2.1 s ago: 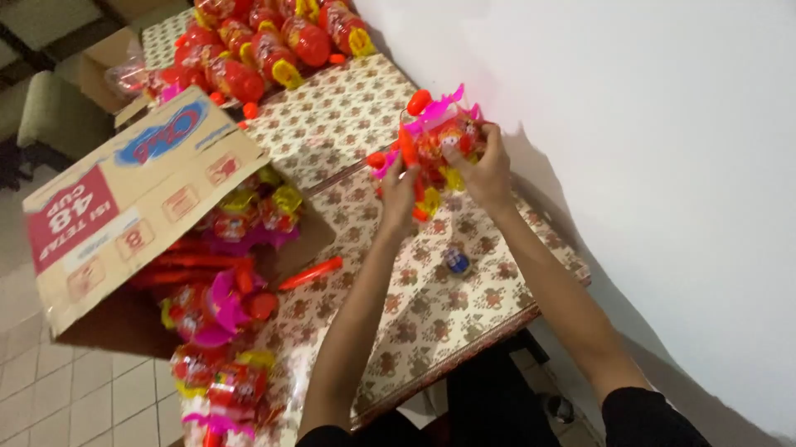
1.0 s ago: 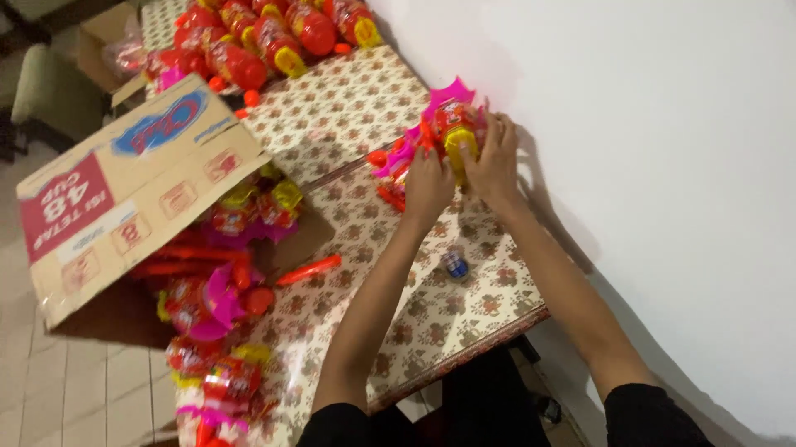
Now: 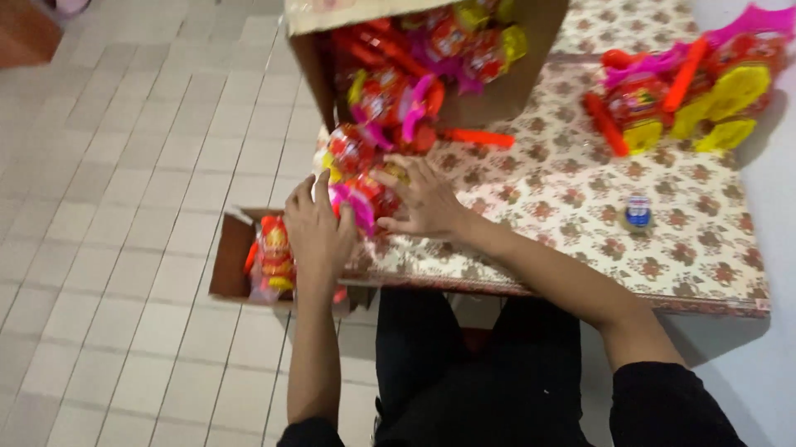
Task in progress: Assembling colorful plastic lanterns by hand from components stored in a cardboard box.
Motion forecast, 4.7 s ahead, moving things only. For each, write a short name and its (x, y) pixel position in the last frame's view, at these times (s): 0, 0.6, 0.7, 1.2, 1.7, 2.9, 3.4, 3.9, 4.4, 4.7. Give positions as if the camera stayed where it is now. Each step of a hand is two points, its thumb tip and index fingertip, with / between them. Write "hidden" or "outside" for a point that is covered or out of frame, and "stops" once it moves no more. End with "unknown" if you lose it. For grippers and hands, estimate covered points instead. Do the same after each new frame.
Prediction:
red lantern with pink top and yellow tassels: (376, 195) (416, 199) (431, 188) (529, 127) (520, 137) stops
orange-red plastic lantern handle: (338, 214) (351, 232) (358, 235) (436, 203) (449, 205) (454, 200) (448, 197) stops
left hand: (343, 211)/(326, 175) (404, 271)/(377, 228) (411, 283)/(395, 228) (443, 220)/(440, 200) (453, 218)/(449, 203) (451, 206)/(452, 197) (459, 222)/(450, 191) (446, 199)/(446, 189) (456, 202)/(453, 185) (459, 208)/(455, 185)
right hand: (375, 223)/(370, 174) (423, 226)/(412, 179) (435, 220)/(431, 165) (511, 146)/(534, 103) (515, 150)/(529, 111) (463, 204)/(467, 192) stops

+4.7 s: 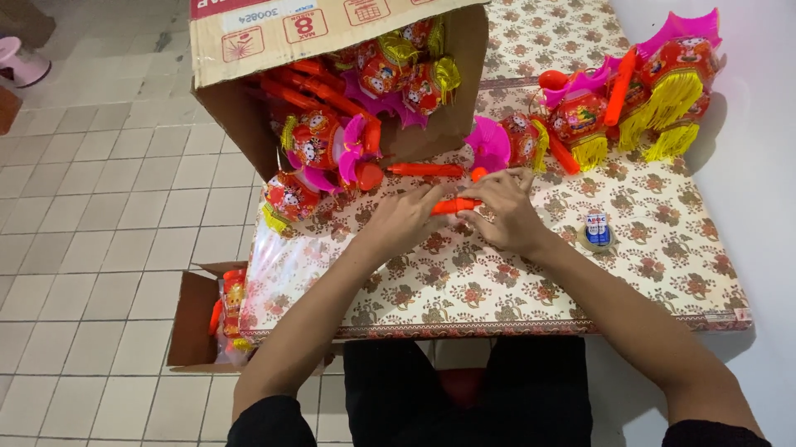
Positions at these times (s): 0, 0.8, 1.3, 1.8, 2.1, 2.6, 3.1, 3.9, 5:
orange-red plastic lantern handle: (440, 207) (440, 210) (442, 207) (445, 205) (442, 205) (431, 190) (446, 204) (455, 222) (444, 217)
blue and white batteries: (597, 228) (597, 228) (597, 228) (597, 228) (597, 228) (597, 228) (597, 228) (601, 228) (476, 210)
left hand: (451, 222)/(447, 196) (448, 223)/(440, 201) (450, 221)/(443, 202) (443, 213)/(437, 205) (448, 220)/(440, 207) (440, 202)/(438, 187) (447, 207)/(439, 188) (464, 218)/(458, 199) (465, 225)/(461, 201)
right hand: (454, 215)/(460, 198) (456, 215)/(461, 198) (455, 214)/(459, 199) (455, 213)/(459, 197) (457, 213)/(457, 197) (447, 221)/(455, 202) (481, 206)/(485, 195) (585, 232)/(596, 219) (466, 213)/(471, 197)

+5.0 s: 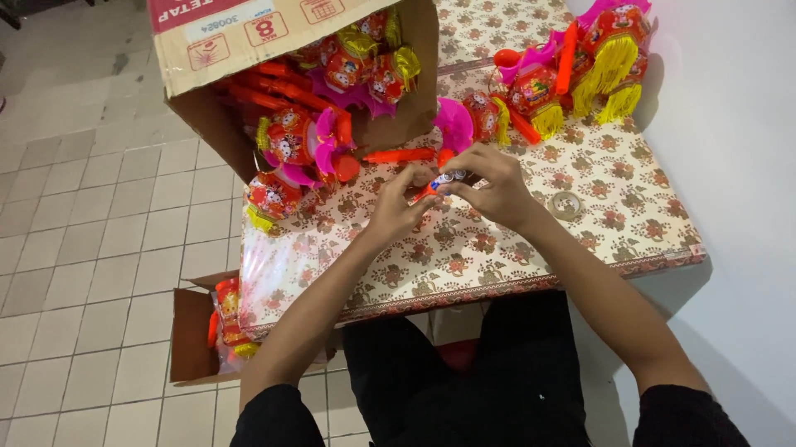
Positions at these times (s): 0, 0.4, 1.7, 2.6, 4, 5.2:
orange-red plastic lantern handle: (422, 195) (421, 193) (400, 181) (416, 196) (414, 193) (417, 181)
left hand: (442, 199)/(435, 178) (438, 195)/(435, 175) (407, 187)/(416, 169) (424, 205)/(425, 197) (418, 188)/(428, 185) (428, 189)/(414, 177)
right hand: (440, 186)/(443, 171) (439, 189)/(443, 169) (436, 200)/(438, 188) (433, 200)/(429, 191) (429, 197)/(429, 187) (438, 182)/(443, 171)

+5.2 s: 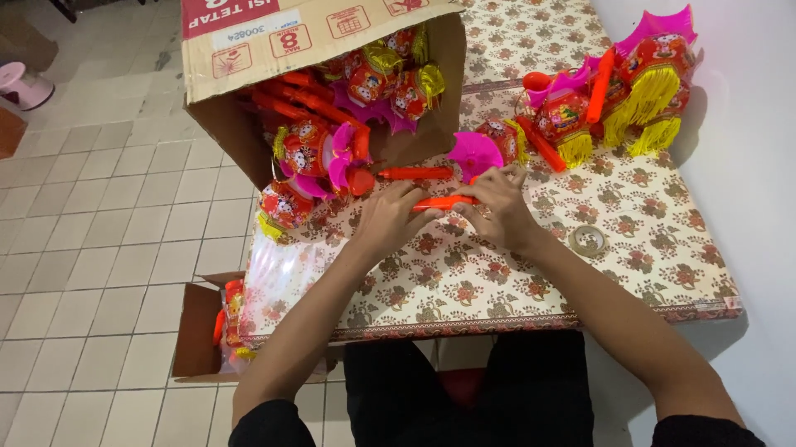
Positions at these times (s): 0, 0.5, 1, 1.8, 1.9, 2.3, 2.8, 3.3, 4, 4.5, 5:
orange-red plastic lantern handle: (430, 204) (428, 219) (433, 208) (429, 210) (430, 206) (437, 204) (435, 200) (433, 200) (431, 203) (432, 207) (436, 209)
left hand: (441, 214)/(428, 200) (430, 203)/(407, 235) (431, 209)/(434, 214) (438, 222)/(435, 207) (437, 217)/(436, 199) (423, 203)/(425, 217) (432, 206)/(431, 190) (430, 211)/(426, 192) (429, 207)/(427, 187) (429, 217)/(423, 201) (433, 217)/(436, 201)
right hand: (452, 207)/(458, 195) (445, 225)/(443, 213) (445, 212)/(447, 201) (448, 213)/(453, 203) (451, 210)/(452, 197) (456, 208)/(457, 192) (461, 203)/(465, 189) (458, 206)/(464, 193) (453, 210)/(458, 199) (451, 212)/(462, 202) (447, 214)/(458, 205)

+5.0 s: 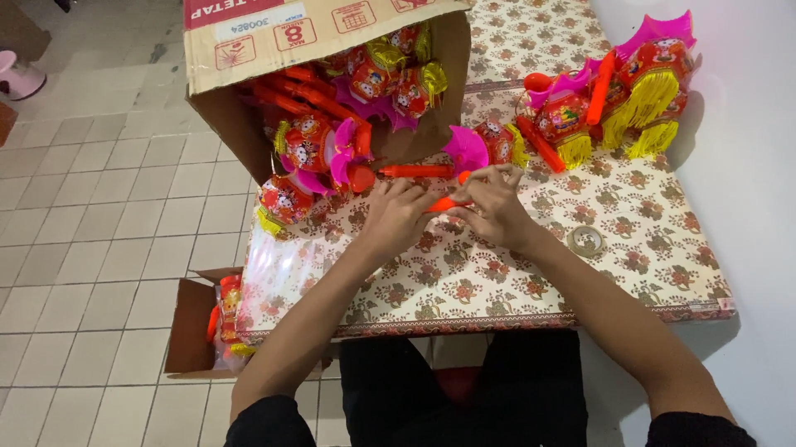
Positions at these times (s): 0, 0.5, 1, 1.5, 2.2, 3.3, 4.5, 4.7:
red lantern with pink top and yellow tassels: (493, 144) (493, 144) (493, 144) (485, 154) (477, 166) (470, 182) (474, 165) (484, 152)
orange-red plastic lantern handle: (437, 206) (434, 204) (441, 198) (410, 175) (411, 173) (413, 179) (421, 181) (418, 195)
left hand: (434, 214)/(437, 198) (437, 217)/(436, 200) (430, 200)/(436, 190) (413, 189)/(406, 174) (405, 176)/(417, 158) (409, 177)/(424, 169) (421, 189)/(427, 174) (424, 201)/(420, 193)
right hand: (448, 211)/(459, 203) (445, 209)/(452, 203) (451, 204)/(457, 183) (484, 186)/(482, 135) (507, 147)/(504, 155) (506, 166)/(492, 185) (465, 186)/(486, 148) (483, 177)/(488, 134)

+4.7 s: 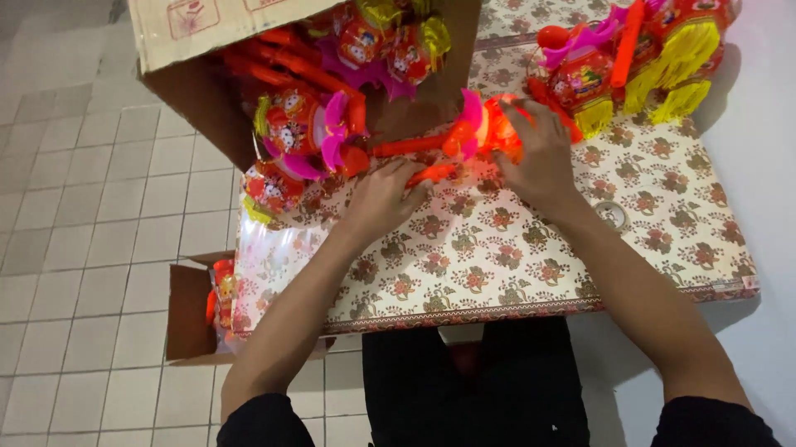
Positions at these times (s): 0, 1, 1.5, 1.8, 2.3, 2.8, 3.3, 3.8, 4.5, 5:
red lantern with pink top and yellow tassels: (500, 127) (540, 113) stops
orange-red plastic lantern handle: (424, 176) (432, 203) (442, 202) (435, 210) (444, 201) (437, 193) stops
left hand: (431, 184)/(425, 173) (437, 216)/(432, 199) (451, 212)/(437, 203) (440, 195)/(436, 225) (438, 193)/(430, 220) (439, 203)/(427, 203) (442, 202)/(435, 187) (441, 203)/(437, 185) (442, 198)/(430, 199) (441, 203)/(433, 188)
right hand: (495, 153)/(502, 104) (448, 206)/(445, 193) (455, 204)/(453, 190) (450, 212)/(450, 200) (449, 204)/(452, 190) (451, 198)/(455, 185) (452, 197)/(459, 181) (453, 196)/(458, 180) (457, 193)/(469, 188) (456, 197)/(459, 181)

